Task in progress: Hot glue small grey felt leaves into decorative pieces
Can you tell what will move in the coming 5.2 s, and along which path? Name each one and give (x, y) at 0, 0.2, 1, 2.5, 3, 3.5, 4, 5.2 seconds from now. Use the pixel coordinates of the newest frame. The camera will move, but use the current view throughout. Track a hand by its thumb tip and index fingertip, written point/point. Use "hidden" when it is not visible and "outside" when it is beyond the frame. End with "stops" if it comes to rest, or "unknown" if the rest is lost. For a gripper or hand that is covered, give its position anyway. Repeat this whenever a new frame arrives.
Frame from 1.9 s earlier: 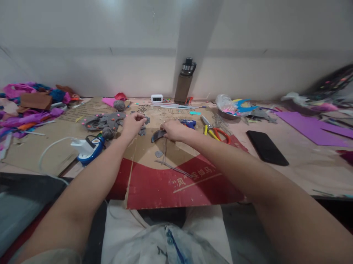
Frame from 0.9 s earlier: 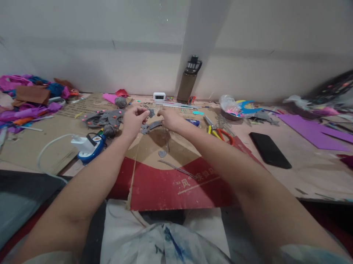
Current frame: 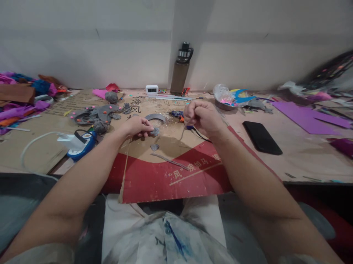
thin grey felt strip: (183, 133) (197, 137) hidden hidden hidden hidden (198, 154) (198, 154)
lobed grey felt leaf: hidden hidden hidden (135, 121) (137, 121) (145, 111) (170, 136) (169, 138)
left hand: (156, 130)/(152, 130) (155, 134)/(150, 131) (152, 138)/(153, 136) (126, 121)/(128, 121) (137, 122)/(135, 122) (144, 110)/(142, 109) (171, 134)/(169, 133) (127, 121)/(128, 118)
right hand: (191, 114)/(190, 116) (190, 117)/(186, 120) (164, 139)/(157, 137) (168, 127)/(166, 129) (168, 127)/(166, 129) (175, 140)/(172, 138) (187, 136)/(182, 137) (183, 137)/(182, 137)

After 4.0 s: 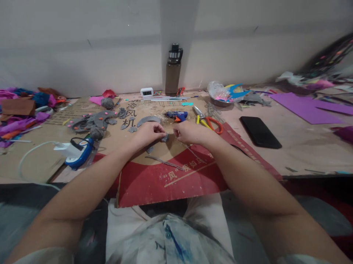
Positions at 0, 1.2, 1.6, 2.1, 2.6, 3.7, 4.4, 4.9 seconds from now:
heart-shaped grey felt leaf: (124, 126) (124, 126) (123, 125) (165, 139) (165, 145) (164, 148) stops
lobed grey felt leaf: (132, 130) (132, 130) (132, 130) (132, 130) (132, 130) (133, 129) (140, 139) (140, 139)
left hand: (165, 136)/(163, 135) (122, 126)/(124, 123) (122, 127)/(123, 126) (162, 138)/(159, 138) (164, 145)/(162, 145) (131, 131)/(132, 128) (138, 143)/(138, 139) (130, 119)/(131, 118)
right hand: (182, 137)/(177, 138) (178, 138)/(177, 137) (177, 139)/(176, 138) (175, 139)/(176, 137) (175, 139)/(175, 136) (176, 133)/(176, 134) (176, 136)/(177, 136) (174, 137)/(176, 137)

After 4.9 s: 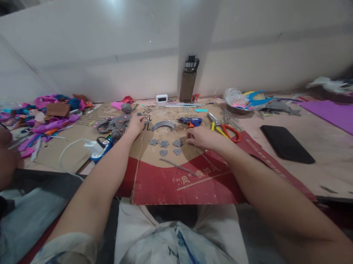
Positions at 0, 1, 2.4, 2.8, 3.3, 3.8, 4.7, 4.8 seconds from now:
heart-shaped grey felt leaf: hidden (152, 143) (152, 156) (152, 156) (152, 156) (152, 155) stops
left hand: (146, 122)/(147, 121) (155, 141)/(158, 139) (151, 139)/(153, 137) (151, 140)/(154, 138) (151, 143)/(155, 139) (150, 145)/(156, 140) (151, 153)/(154, 145) (151, 152)/(154, 144)
right hand: (188, 141)/(190, 141) (189, 141)/(190, 141) (184, 128)/(183, 130) (167, 139)/(166, 140) (154, 158)/(152, 155) (153, 156)/(153, 154) (175, 140)/(174, 139) (170, 147)/(167, 145)

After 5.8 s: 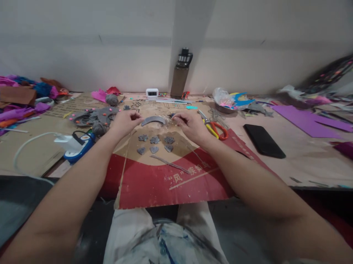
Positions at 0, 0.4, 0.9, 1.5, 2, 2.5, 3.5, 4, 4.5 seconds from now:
left hand: (144, 120)/(141, 121) (147, 115)/(146, 116) (137, 111)/(136, 113) (137, 112)/(136, 114) (140, 114)/(138, 115) (169, 117)/(168, 120) (146, 108)/(147, 113) (163, 123)/(160, 128) (157, 120)/(155, 124)
right hand: (175, 118)/(172, 121) (180, 115)/(176, 112) (183, 141)/(164, 112) (196, 164)/(195, 171) (187, 142)/(189, 146) (168, 118)/(170, 121) (192, 101)/(187, 101) (164, 121)/(161, 122) (185, 110)/(180, 115)

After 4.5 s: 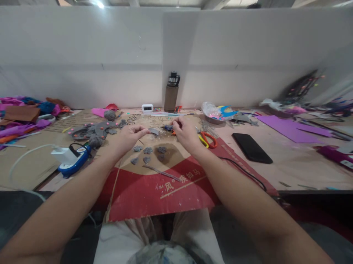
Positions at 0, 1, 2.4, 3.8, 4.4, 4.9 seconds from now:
blue hot glue gun: (169, 128) (175, 129) (161, 123) (156, 136) (155, 138) (155, 139)
left hand: (149, 131)/(148, 135) (135, 150)/(135, 151) (135, 150)/(136, 150) (134, 148)/(134, 148) (135, 150)/(138, 146) (134, 151)/(138, 149)
right hand: (174, 122)/(171, 126) (177, 135)/(179, 136) (163, 133)/(163, 133) (158, 144)/(159, 141) (157, 147)/(157, 142) (157, 148)/(158, 143)

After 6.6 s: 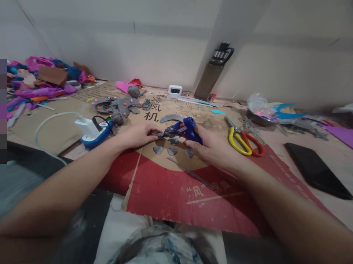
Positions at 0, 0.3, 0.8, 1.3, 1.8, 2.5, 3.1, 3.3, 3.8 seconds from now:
blue hot glue gun: (184, 130) (184, 130) (184, 130) (184, 130) (186, 128) (196, 115) (199, 116) (200, 118) (196, 124)
left hand: (158, 137)/(163, 135) (158, 137)/(164, 135) (159, 137)/(164, 135) (159, 137)/(165, 136) (159, 137)/(164, 135) (154, 132)/(155, 127) (155, 127)/(153, 127) (155, 127)/(153, 126) (157, 124)/(154, 125)
right hand: (186, 139)/(186, 136) (186, 140)/(186, 135) (185, 140)/(185, 133) (186, 139)/(185, 134) (187, 139)/(187, 133) (199, 121)/(203, 127) (205, 119)/(206, 126) (206, 120)/(206, 128) (202, 125)/(205, 133)

